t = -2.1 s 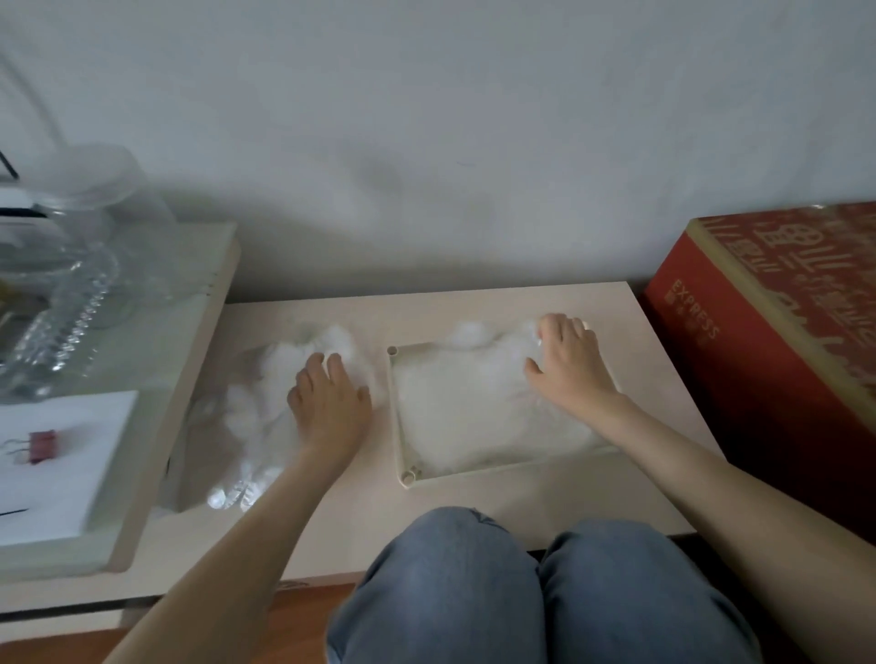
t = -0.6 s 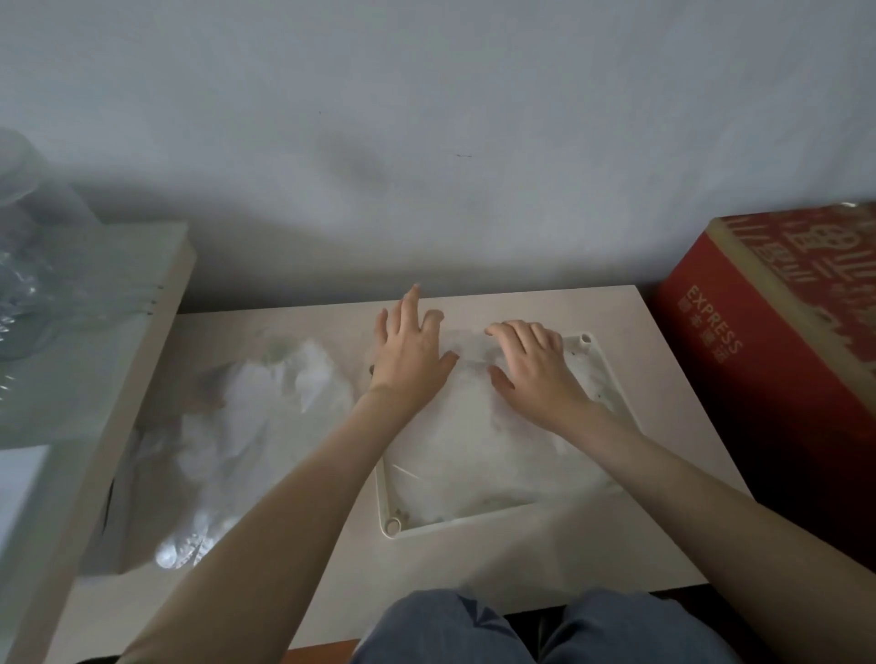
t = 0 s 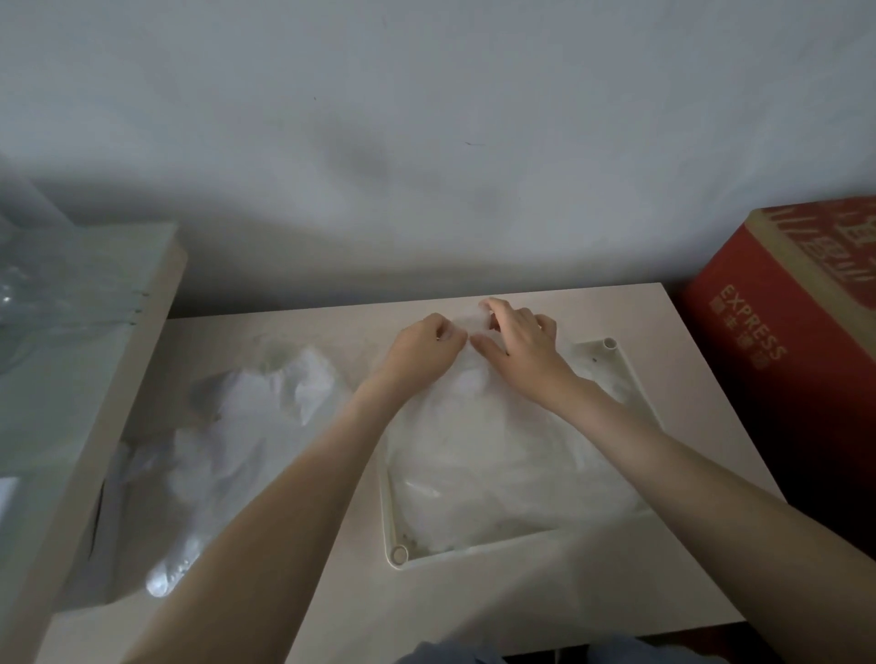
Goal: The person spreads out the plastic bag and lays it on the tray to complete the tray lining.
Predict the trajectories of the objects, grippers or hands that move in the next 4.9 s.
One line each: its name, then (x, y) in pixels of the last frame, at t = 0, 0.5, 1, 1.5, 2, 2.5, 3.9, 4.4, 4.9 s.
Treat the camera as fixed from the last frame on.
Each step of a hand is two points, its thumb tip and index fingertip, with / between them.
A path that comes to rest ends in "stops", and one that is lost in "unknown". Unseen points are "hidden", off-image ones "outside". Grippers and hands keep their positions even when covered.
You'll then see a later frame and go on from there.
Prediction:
clear plastic glove: (495, 438) (493, 439) (505, 446) (510, 454) (498, 457) (498, 457) hidden hidden hidden
clear plastic glove: hidden hidden hidden hidden (256, 458) (238, 440) (526, 453) (519, 450) (517, 456)
left hand: (457, 329)/(450, 339) (448, 333)/(441, 329) (462, 432)/(461, 388) (472, 449)/(464, 405) (429, 391)/(431, 378) (295, 428)/(284, 422) (457, 384)/(459, 398) (436, 399)/(442, 406) (418, 405)/(402, 430)
right hand: (476, 327)/(483, 299) (477, 319)/(485, 304) (481, 331)/(482, 319) (467, 353)/(463, 314) (483, 352)/(474, 302) (448, 357)/(446, 296) (540, 388)/(530, 354) (562, 405)/(556, 368) (574, 413)/(568, 397)

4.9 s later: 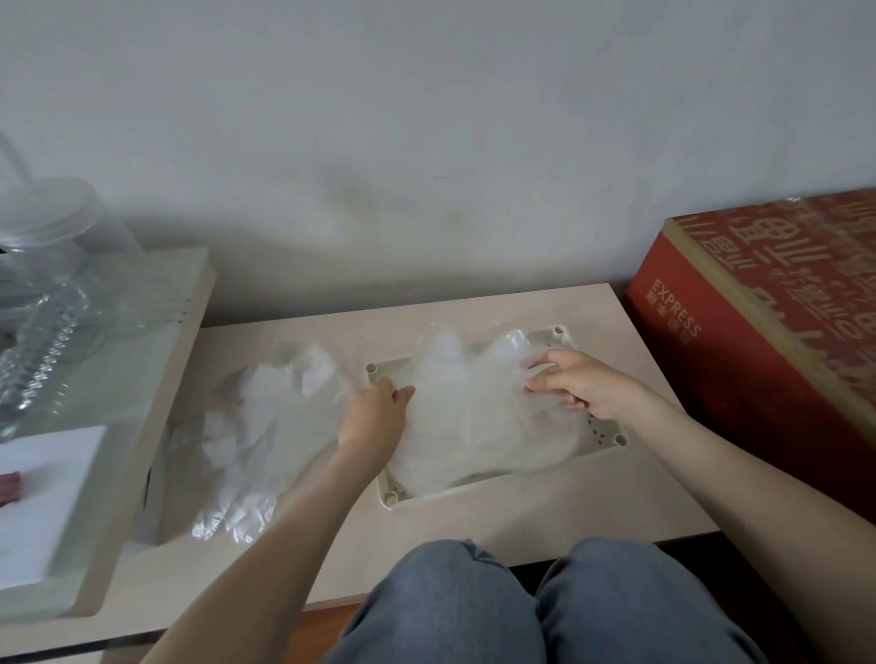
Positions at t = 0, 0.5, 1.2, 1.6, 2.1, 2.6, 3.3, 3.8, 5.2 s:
clear plastic glove: hidden hidden hidden hidden (273, 421) (273, 421) (338, 353) (425, 376) (501, 403)
left hand: (403, 382)/(391, 404) (441, 408)/(428, 369) (468, 436)/(454, 380) (471, 433)/(453, 379) (471, 437)/(453, 379) (341, 413)/(331, 401) (328, 308)/(337, 302) (372, 327)/(386, 307) (472, 427)/(463, 374)
right hand: (529, 383)/(525, 372) (537, 366)/(538, 359) (521, 388)/(520, 373) (514, 369)/(484, 341) (510, 396)/(518, 360) (478, 370)/(472, 345) (425, 320)/(400, 369) (442, 340)/(437, 346) (502, 393)/(504, 359)

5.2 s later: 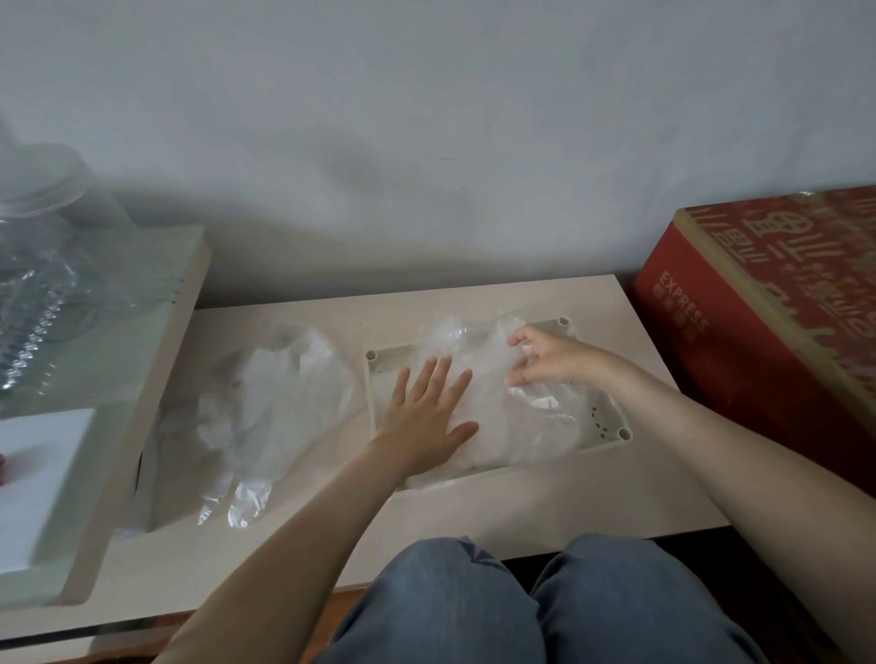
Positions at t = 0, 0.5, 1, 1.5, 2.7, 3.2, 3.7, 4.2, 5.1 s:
clear plastic glove: (504, 394) (503, 394) (506, 395) (500, 397) (488, 398) (471, 399) (471, 399) (471, 399) hidden
clear plastic glove: hidden hidden hidden hidden hidden (274, 408) (274, 408) (268, 399) (462, 366)
left hand: (474, 418)/(466, 364) (469, 419)/(460, 369) (469, 416)/(458, 367) (470, 408)/(457, 362) (478, 444)/(461, 369) (479, 448)/(455, 368) (371, 388)/(353, 351) (288, 390)/(297, 399) (332, 294)/(409, 329)
right hand: (505, 383)/(507, 349) (524, 384)/(516, 368) (543, 351)/(552, 341) (524, 423)/(533, 429) (524, 402)/(507, 385) (521, 430)/(517, 379) (515, 388)/(507, 345) (445, 387)/(428, 347) (494, 352)/(499, 351)

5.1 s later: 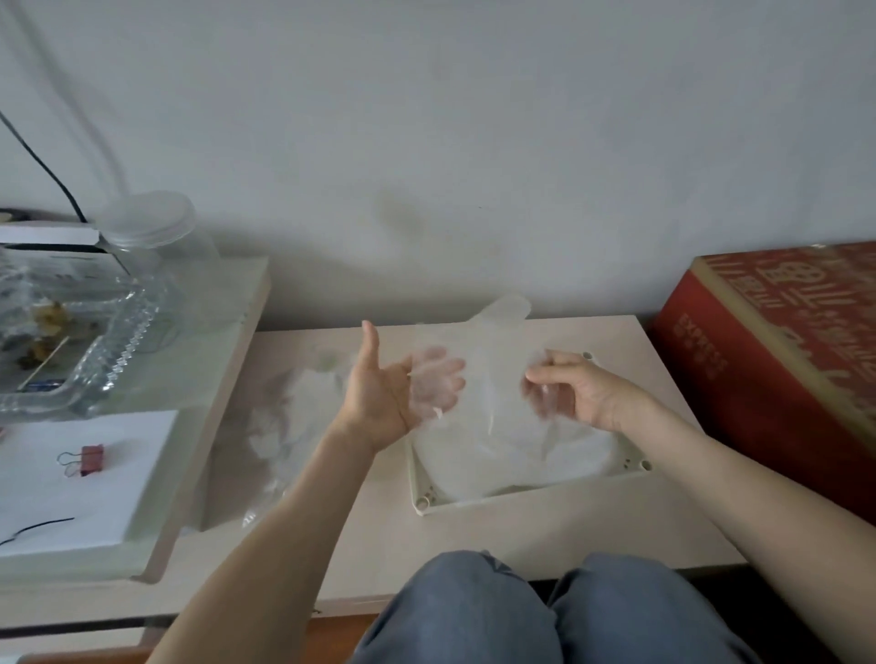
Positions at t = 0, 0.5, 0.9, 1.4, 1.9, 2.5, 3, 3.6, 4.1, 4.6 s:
clear plastic glove: (495, 390) (516, 422) (525, 425) (533, 405) (508, 411) (496, 420) (516, 423) (528, 422) (528, 427) (506, 424)
left hand: (386, 320)/(449, 354) (452, 401)/(450, 408) (469, 396)/(470, 397) (482, 357)/(496, 358) (438, 380)/(452, 379) (421, 405)/(432, 400) (435, 398)/(443, 402) (489, 427)/(479, 396) (498, 449)/(480, 400) (495, 439)/(476, 396)
right hand: (525, 378)/(530, 378) (549, 404)/(532, 365) (559, 385)/(545, 377) (541, 384)/(540, 407) (543, 414)/(527, 399) (495, 453)/(510, 372) (559, 399)/(526, 389) (546, 428)/(532, 431) (502, 415)/(496, 390) (555, 418)/(569, 382)

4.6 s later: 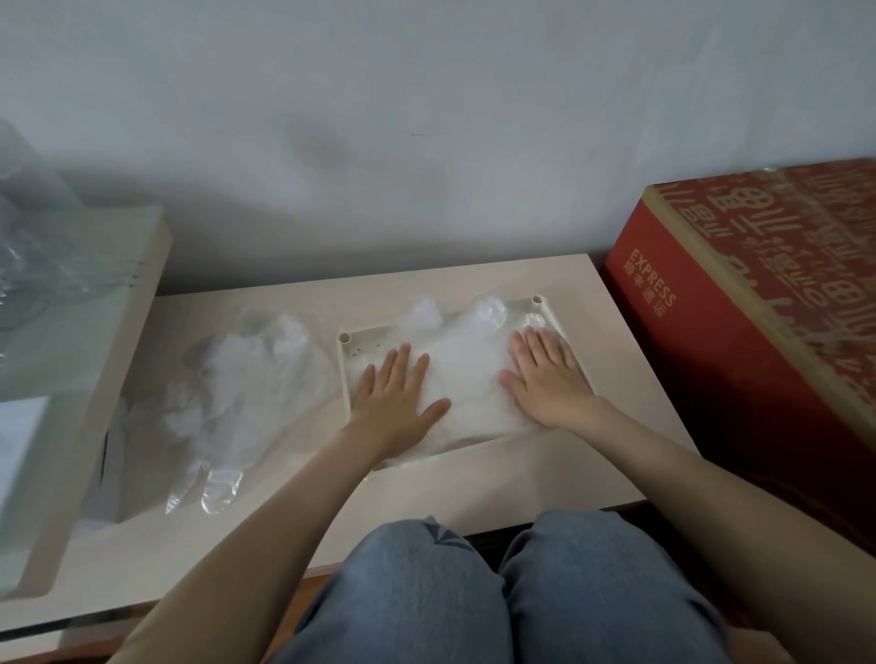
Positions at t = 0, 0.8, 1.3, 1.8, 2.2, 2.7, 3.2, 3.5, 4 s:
clear plastic glove: (253, 390) (238, 376) (361, 305) (455, 367) (458, 372) (466, 375) (474, 371) (468, 380) (463, 378)
left hand: (442, 394)/(422, 350) (242, 362)/(252, 370) (343, 275)/(346, 275) (324, 286)/(402, 322) (386, 357)/(389, 364) (403, 373)/(389, 334) (434, 383)/(428, 332) (437, 385)/(422, 332) (431, 384)/(412, 342)
right hand: (505, 367)/(519, 329) (422, 354)/(409, 313) (418, 260)/(368, 291) (462, 349)/(450, 347) (478, 354)/(502, 342) (478, 320)/(494, 323) (509, 284)/(518, 271) (440, 371)/(416, 337) (500, 358)/(510, 321)

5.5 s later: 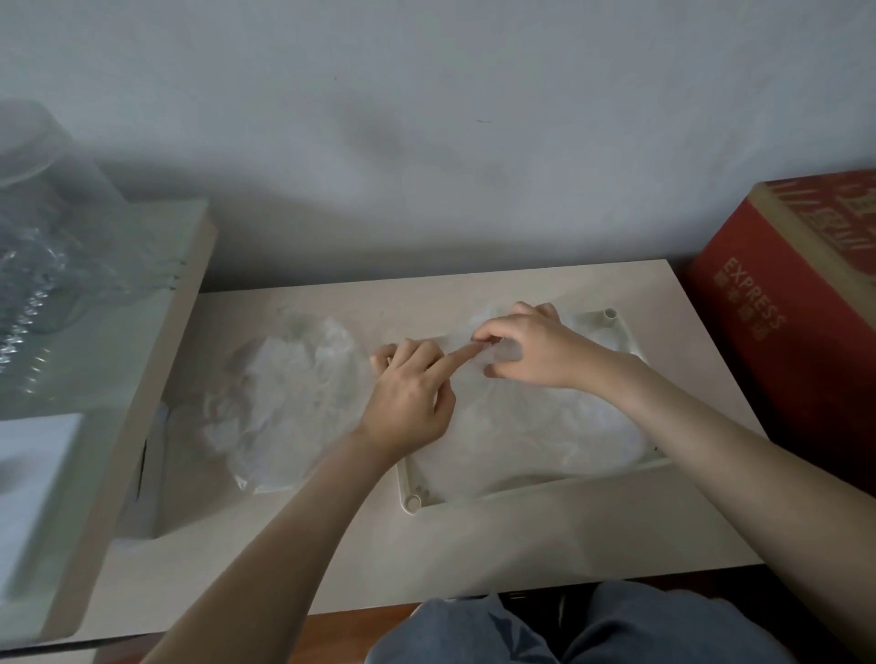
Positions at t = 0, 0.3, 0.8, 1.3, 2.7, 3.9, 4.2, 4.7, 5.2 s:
clear plastic glove: hidden hidden hidden (289, 398) (289, 398) (450, 365) (525, 391) (533, 398) (524, 396)
left hand: (443, 375)/(473, 341) (465, 351)/(480, 350) (441, 347)/(478, 326) (463, 352)/(456, 331) (370, 403)/(349, 382) (397, 329)/(444, 301) (370, 285)/(461, 340) (473, 343)/(473, 353) (433, 344)/(435, 358)
right hand: (480, 365)/(469, 342) (493, 359)/(489, 337) (500, 375)/(513, 372) (480, 344)/(487, 343) (579, 348)/(575, 309) (507, 345)/(472, 339) (529, 371)/(502, 340) (553, 376)/(562, 373) (581, 333)/(588, 313)

